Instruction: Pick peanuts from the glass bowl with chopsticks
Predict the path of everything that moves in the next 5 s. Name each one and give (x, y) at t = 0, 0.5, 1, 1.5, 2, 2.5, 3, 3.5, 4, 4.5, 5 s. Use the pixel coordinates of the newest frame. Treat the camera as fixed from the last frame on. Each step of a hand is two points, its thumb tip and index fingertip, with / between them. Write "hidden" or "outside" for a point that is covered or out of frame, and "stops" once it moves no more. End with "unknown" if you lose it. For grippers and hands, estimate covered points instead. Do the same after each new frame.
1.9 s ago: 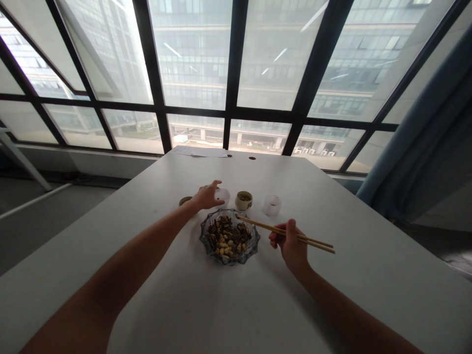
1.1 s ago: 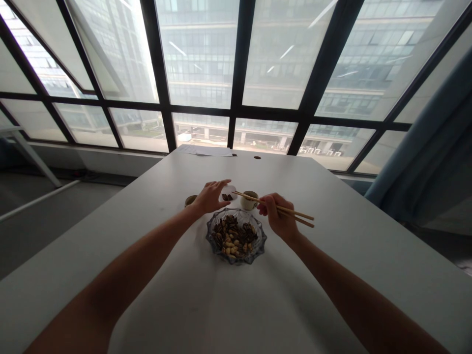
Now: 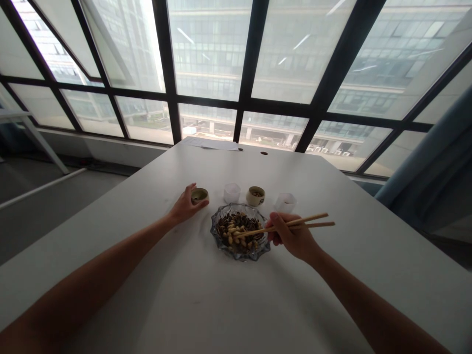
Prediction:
pair of wooden chopsticks: (285, 226) (294, 240) (289, 235) (291, 229) (291, 228) (290, 231) (291, 231) (288, 227) (296, 226) (316, 219) (321, 216)
small green ceramic cup: (199, 198) (200, 197) (200, 197) (199, 197) (200, 198) (199, 200) (198, 201) (203, 201) (211, 202) stops
left hand: (207, 201)/(196, 184) (209, 203)/(198, 187) (209, 205)/(199, 189) (208, 207)/(199, 186) (209, 208)/(200, 187) (209, 207)/(199, 190) (208, 204)/(198, 191) (225, 197)/(218, 178) (233, 197)/(237, 176) (248, 194)/(243, 174) (259, 205)/(256, 189)
right hand: (270, 214)/(267, 232) (283, 226)/(273, 241) (288, 219)/(277, 233) (295, 214)/(282, 225) (297, 214)/(281, 225) (290, 219)/(278, 226) (285, 219)/(277, 223) (292, 211)/(281, 224) (305, 213)/(287, 221) (330, 207)/(307, 212) (333, 205)/(310, 210)

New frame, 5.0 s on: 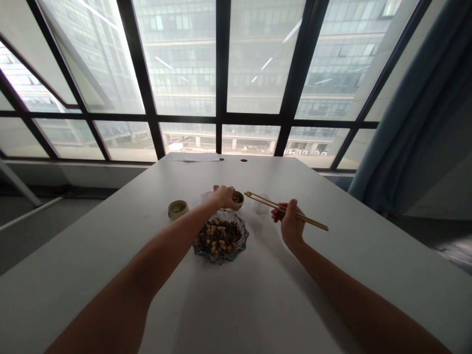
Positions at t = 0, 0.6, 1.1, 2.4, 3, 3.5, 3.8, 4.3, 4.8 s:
pair of wooden chopsticks: (288, 210) (277, 217) (285, 217) (271, 220) (274, 221) (264, 220) (263, 222) stops
left hand: (239, 209)/(235, 194) (243, 210)/(240, 193) (242, 210)/(234, 195) (184, 201)/(180, 196) (184, 202)/(180, 197) (187, 220)/(183, 200) (188, 220)/(183, 199) (189, 217)/(180, 200) (187, 213)/(177, 201)
right hand: (294, 198)/(280, 206) (271, 207)/(265, 212) (285, 200)/(269, 217) (260, 206)/(259, 223) (262, 206)/(260, 222) (267, 207)/(262, 218) (267, 207)/(261, 221) (264, 209)/(259, 220) (266, 207)/(262, 223)

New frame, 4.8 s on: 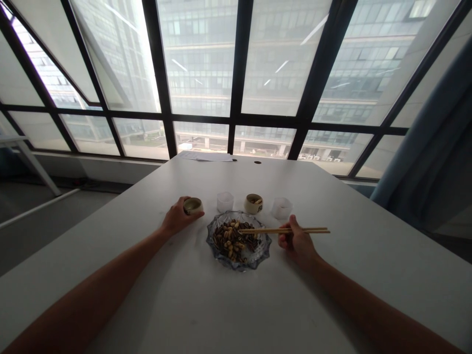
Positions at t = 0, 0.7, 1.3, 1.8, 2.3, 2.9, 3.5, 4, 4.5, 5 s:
pair of wooden chopsticks: (285, 231) (284, 232) (287, 231) (278, 203) (283, 205) (284, 224) (281, 226) (280, 234) (279, 230) (277, 217)
left hand: (202, 212)/(192, 199) (227, 203)/(230, 185) (220, 205)/(228, 188) (227, 205)/(230, 185) (227, 207)/(227, 188) (211, 201)/(206, 190) (203, 205)/(192, 192) (204, 205)/(193, 193) (205, 208)/(193, 193) (208, 215)/(201, 196)
right hand: (290, 212)/(284, 229) (293, 213)/(284, 231) (298, 214)/(284, 229) (275, 191)/(265, 202) (276, 189)/(267, 205) (273, 208)/(270, 229) (271, 211)/(266, 231) (260, 224)/(263, 243) (263, 218)/(262, 235) (283, 199)/(275, 215)

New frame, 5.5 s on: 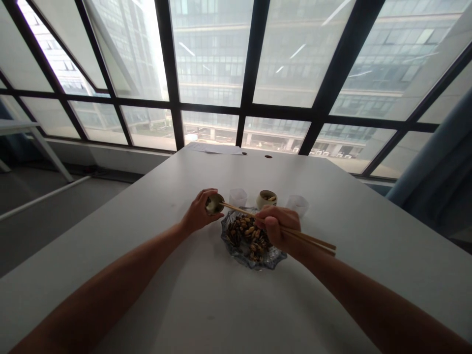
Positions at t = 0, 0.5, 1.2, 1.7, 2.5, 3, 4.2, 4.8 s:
pair of wooden chopsticks: (279, 227) (255, 209) (272, 216) (292, 233) (291, 231) (304, 212) (314, 209) (305, 217)
small translucent plastic cup: (237, 199) (237, 199) (237, 199) (237, 199) (237, 199) (237, 199) (246, 190) (241, 195)
small green ceramic cup: (215, 204) (213, 203) (212, 204) (211, 202) (210, 202) (209, 201) (204, 197) (204, 197)
left hand: (224, 214)/(218, 193) (224, 215)/(217, 193) (223, 213)/(216, 193) (220, 209)/(211, 192) (220, 209)/(211, 193) (219, 206)/(208, 189) (244, 200)/(250, 183) (244, 201)/(243, 184)
right hand: (267, 220)/(257, 225) (236, 201)/(241, 212) (255, 201)/(254, 217) (276, 219)/(272, 237) (273, 219)/(273, 236) (300, 193)/(292, 212) (314, 195)/(297, 205) (296, 201)/(286, 217)

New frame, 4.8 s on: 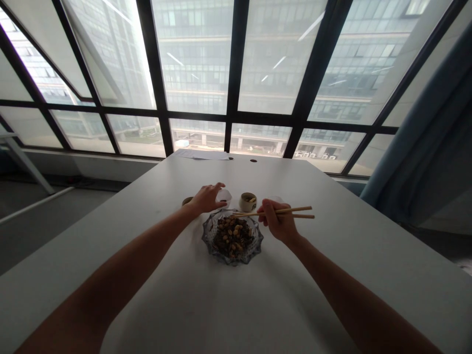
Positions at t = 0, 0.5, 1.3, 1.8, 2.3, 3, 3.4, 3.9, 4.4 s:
pair of wooden chopsticks: (273, 213) (271, 214) (260, 211) (275, 233) (286, 205) (277, 212) (284, 210) (270, 216) (260, 229)
small green ceramic cup: (187, 202) (190, 204) (194, 209) (193, 209) (193, 208) stops
left hand: (226, 204)/(225, 187) (212, 202)/(207, 190) (200, 220)/(194, 200) (200, 219)/(193, 199) (199, 218)/(193, 199) (200, 217)/(192, 198) (198, 212)/(187, 197) stops
right hand: (264, 200)/(258, 215) (256, 205)/(256, 219) (263, 194)/(261, 210) (255, 222)/(258, 230) (277, 193)/(273, 202) (264, 198)/(263, 216) (269, 195)/(268, 214) (254, 205)/(255, 222) (240, 222)/(247, 239)

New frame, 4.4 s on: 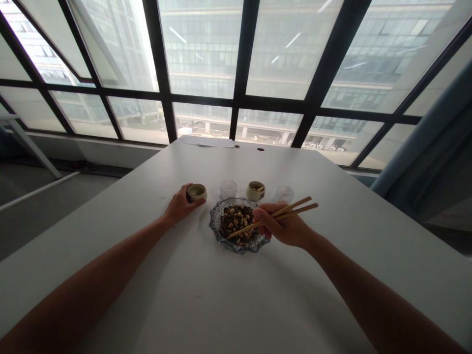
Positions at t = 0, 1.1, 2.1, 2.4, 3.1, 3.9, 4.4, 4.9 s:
pair of wooden chopsticks: (273, 218) (257, 194) (285, 215) (282, 220) (282, 214) (290, 213) (305, 196) (319, 196)
left hand: (205, 199)/(193, 184) (205, 203)/(196, 183) (206, 203)/(198, 187) (207, 202)/(197, 187) (205, 197)/(194, 183) (204, 197)/(193, 182) (231, 189)/(225, 174) (262, 199)/(254, 178)
right hand: (252, 210)/(258, 228) (244, 179)/(240, 196) (269, 200)/(267, 222) (263, 208)/(264, 227) (269, 202)/(266, 217) (274, 201)/(272, 218) (306, 177)/(295, 194) (323, 179)/(304, 191)

